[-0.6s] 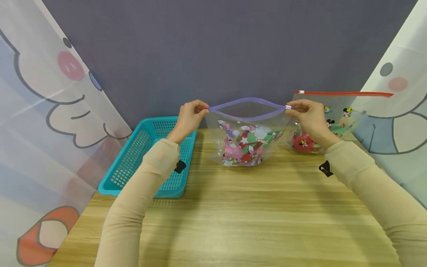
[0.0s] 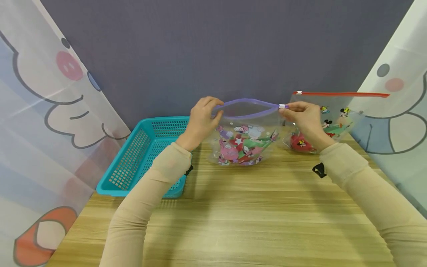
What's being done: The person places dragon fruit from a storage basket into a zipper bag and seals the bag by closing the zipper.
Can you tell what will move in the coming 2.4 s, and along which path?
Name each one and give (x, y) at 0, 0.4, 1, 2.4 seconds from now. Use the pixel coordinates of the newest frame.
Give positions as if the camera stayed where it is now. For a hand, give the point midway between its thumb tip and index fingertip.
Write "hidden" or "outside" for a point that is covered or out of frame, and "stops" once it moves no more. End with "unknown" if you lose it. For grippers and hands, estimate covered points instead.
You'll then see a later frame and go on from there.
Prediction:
left hand: (223, 107) (267, 114) (280, 115) (266, 117)
right hand: (285, 107) (279, 108) (278, 116) (284, 118)

